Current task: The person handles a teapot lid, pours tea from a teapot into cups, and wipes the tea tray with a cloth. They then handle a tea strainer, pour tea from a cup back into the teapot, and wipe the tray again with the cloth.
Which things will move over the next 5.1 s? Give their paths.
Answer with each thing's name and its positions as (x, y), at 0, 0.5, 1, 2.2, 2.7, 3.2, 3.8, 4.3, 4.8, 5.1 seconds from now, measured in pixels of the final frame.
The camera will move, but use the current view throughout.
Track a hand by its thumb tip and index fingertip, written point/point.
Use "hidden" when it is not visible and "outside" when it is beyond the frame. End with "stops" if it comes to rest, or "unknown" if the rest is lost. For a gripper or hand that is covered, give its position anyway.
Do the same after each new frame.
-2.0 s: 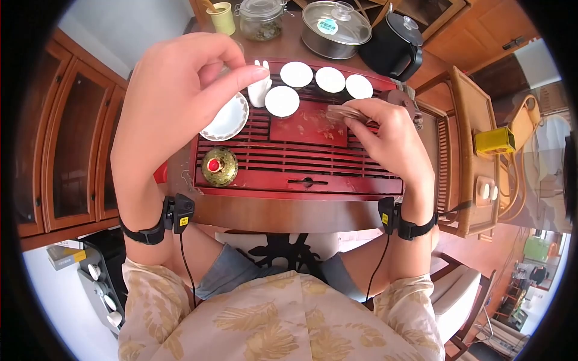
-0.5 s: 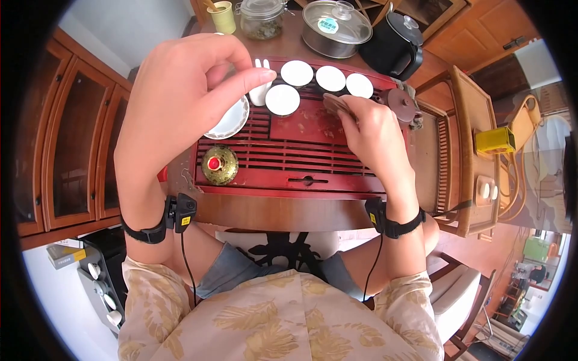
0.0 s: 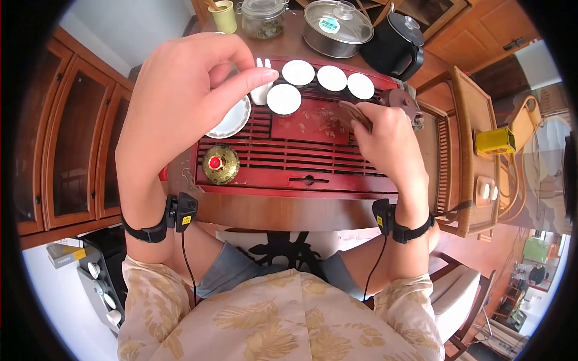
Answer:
folded brown tea cloth: (354, 115) (360, 118) (325, 107) (345, 119) (344, 116) (340, 116) (327, 115) (334, 110) (341, 122) (352, 119)
right hand: (355, 122)/(354, 119) (363, 123)/(363, 118) (331, 113)/(327, 98) (348, 125)/(347, 118) (348, 121)/(347, 118) (345, 121)/(344, 116) (330, 124)/(326, 110) (340, 116)/(339, 112) (346, 127)/(345, 118) (357, 125)/(356, 122)

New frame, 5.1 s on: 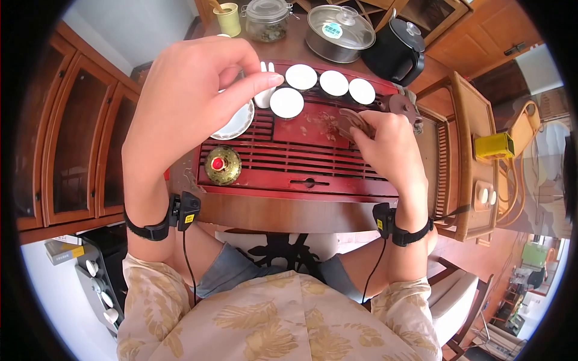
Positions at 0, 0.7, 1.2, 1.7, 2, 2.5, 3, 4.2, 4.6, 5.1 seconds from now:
folded brown tea cloth: (353, 124) (334, 121) (331, 112) (331, 112) (324, 119) (337, 109) (330, 115) (332, 123) (333, 127) (342, 131)
right hand: (357, 129)/(357, 126) (341, 128)/(338, 120) (340, 119)/(338, 110) (342, 118)/(338, 111) (335, 127)/(333, 119) (345, 116)/(342, 103) (341, 122)/(337, 111) (345, 128)/(340, 120) (345, 130)/(340, 124) (353, 136)/(351, 132)

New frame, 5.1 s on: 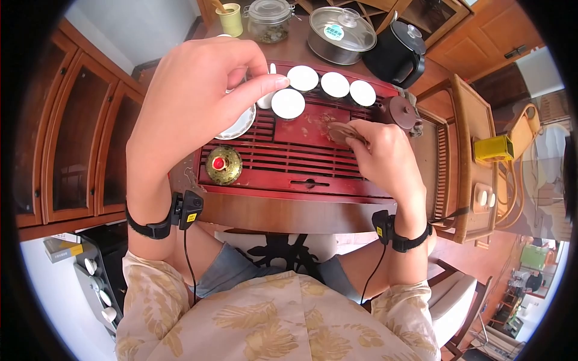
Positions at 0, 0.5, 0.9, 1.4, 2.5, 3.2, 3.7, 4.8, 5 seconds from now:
folded brown tea cloth: (342, 133) (354, 130) (358, 115) (333, 107) (333, 113) (335, 133) (339, 122) (332, 119) (342, 111)
left hand: (272, 82)/(249, 78) (269, 81)/(246, 77) (263, 73)/(240, 68) (232, 32)/(229, 29) (232, 58)/(221, 58) (238, 58)/(224, 60) (241, 62)/(229, 61) (249, 65)/(238, 62) (248, 67)/(239, 62)
right hand: (354, 138)/(351, 133) (362, 137)/(360, 130) (366, 123)/(362, 114) (340, 114)/(339, 105) (343, 119)/(339, 108) (345, 134)/(341, 132) (350, 128)/(345, 117) (340, 126)/(335, 114) (349, 117)/(349, 116)

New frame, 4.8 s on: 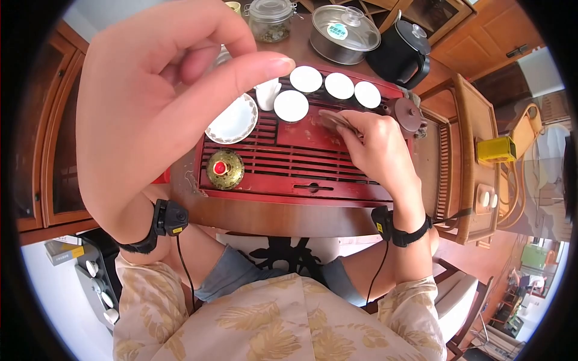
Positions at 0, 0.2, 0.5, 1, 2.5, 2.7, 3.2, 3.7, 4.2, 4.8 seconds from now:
folded brown tea cloth: (336, 122) (347, 113) (343, 115) (343, 129) (352, 115) (342, 129) (342, 135) (327, 117) (284, 177) (309, 179)
left hand: (252, 69)/(240, 65) (250, 70)/(241, 65) (261, 72)/(248, 67) (259, 71)/(246, 67) (269, 74)/(253, 71) (260, 74)/(247, 69) (252, 72)/(243, 67) (262, 71)/(246, 68) (262, 75)/(241, 70) (275, 82)/(249, 76)
right hand: (344, 129)/(339, 117) (354, 120)/(354, 119) (351, 125)/(350, 121) (355, 134)/(351, 123) (361, 123)/(359, 115) (351, 134)/(349, 127) (356, 138)/(352, 134) (341, 126)/(334, 115) (305, 175)/(287, 168) (333, 174)/(311, 169)

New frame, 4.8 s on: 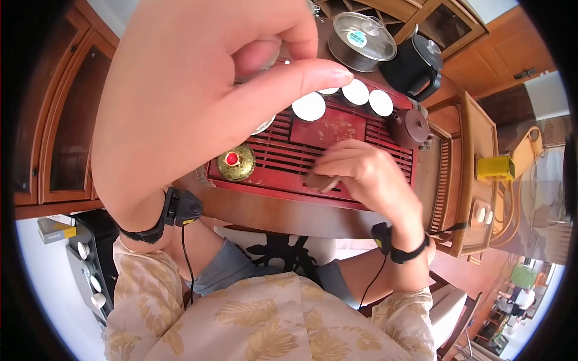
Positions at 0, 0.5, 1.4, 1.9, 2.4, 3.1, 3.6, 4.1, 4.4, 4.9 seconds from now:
folded brown tea cloth: (321, 179) (372, 148) (406, 192) (412, 195) (362, 190) (378, 194) (384, 193) (331, 188) (319, 186) (408, 175)
left hand: (316, 79)/(292, 69) (369, 160)/(380, 135) (395, 180)/(409, 186) (401, 184)/(417, 190) (347, 178)/(367, 186) (367, 182)/(383, 188) (370, 181)/(391, 186) (314, 176)/(339, 179) (304, 174)/(326, 176) (394, 166)/(410, 166)
right hand: (344, 176)/(323, 169) (372, 157)/(368, 140) (492, 133)/(471, 130) (489, 125)/(468, 124) (486, 125)/(465, 126) (480, 121)/(460, 123) stops

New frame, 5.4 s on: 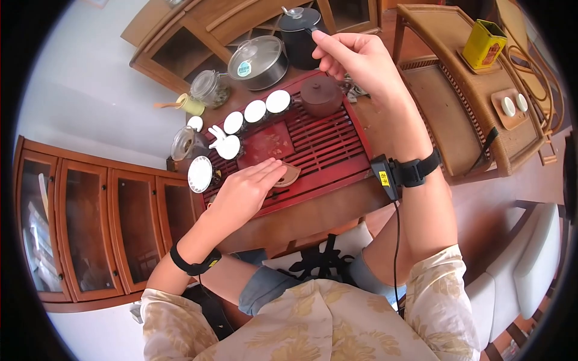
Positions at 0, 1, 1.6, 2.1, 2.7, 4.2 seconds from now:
folded brown tea cloth: (285, 174) (299, 187) (232, 157) (229, 186) (246, 186) (252, 188)
left hand: (265, 182)/(280, 167) (286, 199)/(296, 183) (234, 165)/(218, 141) (123, 143)/(127, 155) (120, 158)/(122, 167) (118, 176)/(114, 173)
right hand: (313, 35)/(316, 59) (307, 41)/(310, 61) (243, 161)/(235, 151) (244, 181)/(230, 179) (261, 180)/(247, 179) (267, 181)/(252, 180)

